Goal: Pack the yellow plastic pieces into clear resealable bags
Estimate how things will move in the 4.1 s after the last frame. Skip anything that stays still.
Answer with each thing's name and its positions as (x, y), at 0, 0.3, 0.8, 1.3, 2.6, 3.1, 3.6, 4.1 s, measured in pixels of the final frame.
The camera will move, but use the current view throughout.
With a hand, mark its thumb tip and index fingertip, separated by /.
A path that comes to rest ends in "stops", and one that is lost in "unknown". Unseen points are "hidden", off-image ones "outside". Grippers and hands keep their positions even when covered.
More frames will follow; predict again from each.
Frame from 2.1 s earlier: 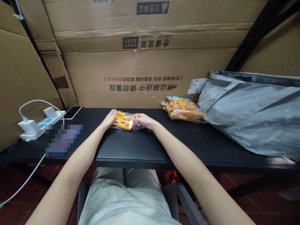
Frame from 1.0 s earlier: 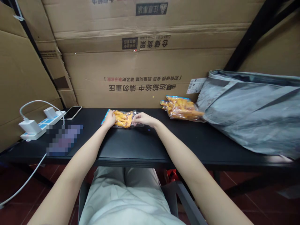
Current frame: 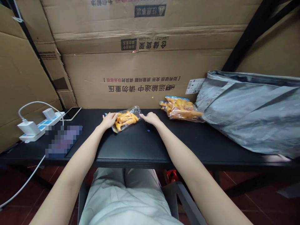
clear resealable bag with blue printed strip: (126, 119) (126, 120) (126, 120) (131, 125) (130, 126) stops
bunch of yellow plastic pieces: (126, 119) (126, 119) (126, 120) (131, 126) (130, 128) stops
right hand: (139, 115)/(145, 119) (139, 117)/(140, 120) (140, 116)/(141, 116) (142, 115)/(143, 115) (138, 116)/(137, 114) (141, 118)/(139, 117) stops

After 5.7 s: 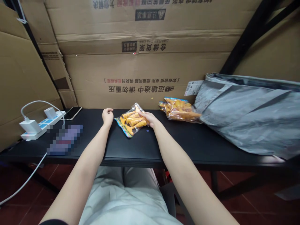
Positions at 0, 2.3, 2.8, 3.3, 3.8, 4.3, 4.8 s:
clear resealable bag with blue printed strip: (132, 121) (179, 104) stops
bunch of yellow plastic pieces: (133, 121) (180, 103) stops
left hand: (110, 113)/(114, 111) (113, 115)/(117, 114) (116, 117)/(115, 113) (99, 120)/(92, 114) (102, 117)/(96, 113) (113, 119)/(113, 116) (112, 119)/(113, 117)
right hand: (137, 113)/(139, 114) (175, 102)/(192, 94) (145, 120)/(142, 114) (145, 120)/(142, 115) (145, 120)/(142, 116) (146, 118)/(144, 115) (173, 105)/(165, 105)

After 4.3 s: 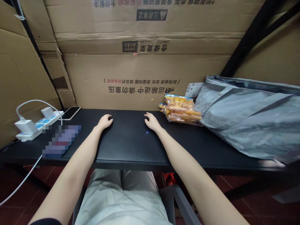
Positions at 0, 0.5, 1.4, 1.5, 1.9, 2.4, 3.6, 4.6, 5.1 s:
clear resealable bag with blue printed strip: (180, 106) (180, 106) (180, 108) (179, 109) (150, 117) (128, 115) stops
bunch of yellow plastic pieces: (180, 104) (180, 104) (180, 108) (179, 109) (151, 118) (128, 115) (131, 115) (129, 115) (129, 115)
left hand: (112, 119)/(112, 117) (111, 120)/(112, 118) (111, 120)/(112, 118) (111, 120)/(112, 118) (111, 120)/(112, 118) (111, 120)/(113, 116) (130, 122)/(132, 121) (119, 117)/(120, 118) (120, 120)/(120, 116)
right hand: (146, 120)/(143, 116) (173, 107)/(165, 107) (164, 107)/(160, 109) (161, 108)/(158, 112) (138, 117)/(136, 120) (139, 118)/(136, 119) (130, 124)/(125, 118) (135, 118)/(133, 113) (137, 115)/(134, 112)

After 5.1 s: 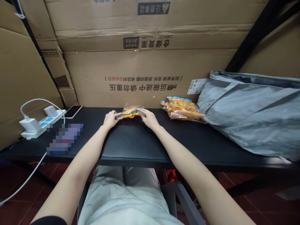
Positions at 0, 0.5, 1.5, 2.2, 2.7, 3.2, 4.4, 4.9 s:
left hand: (122, 118)/(121, 113) (123, 110)/(124, 111) (125, 112)/(125, 113) (124, 110)/(125, 111) (125, 112)/(122, 109) (126, 107)/(127, 108) (120, 105)/(117, 105) (116, 108)/(118, 110)
right hand: (138, 112)/(135, 110) (139, 109)/(138, 107) (138, 109)/(137, 110) (136, 112)/(135, 107) (137, 110)/(135, 111) (139, 101)/(137, 103) (135, 108)/(133, 108) (139, 108)/(139, 106)

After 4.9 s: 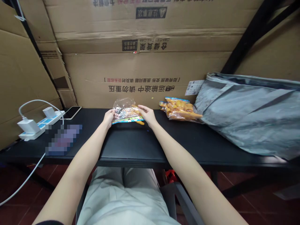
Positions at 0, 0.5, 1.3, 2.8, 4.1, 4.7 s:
clear resealable bag with blue printed strip: (127, 111) (131, 112) (129, 114) (128, 121) (129, 123) (141, 114)
right hand: (138, 109)/(137, 107) (141, 106)/(140, 107) (138, 108)/(139, 109) (136, 109)/(138, 114) (142, 108)/(142, 112) (157, 105)/(155, 103)

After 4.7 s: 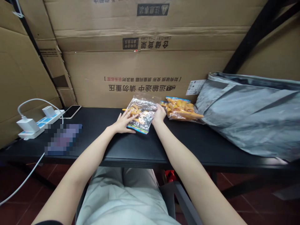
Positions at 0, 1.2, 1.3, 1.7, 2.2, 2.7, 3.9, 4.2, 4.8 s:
clear resealable bag with blue printed strip: (142, 114) (136, 109) (132, 107) (101, 89) (87, 108) hidden (84, 112) stops
left hand: (133, 131)/(138, 115) (121, 118)/(132, 111) (117, 113)/(126, 108) (92, 101)/(97, 93) (87, 118)/(86, 117) unknown
right hand: (157, 105)/(156, 103) (157, 105)/(156, 103) (154, 105)/(152, 104) (141, 108)/(140, 106) (137, 111)/(136, 110) (137, 113)/(135, 112) (135, 118)/(134, 110) (134, 120)/(133, 110) (173, 106)/(167, 106)

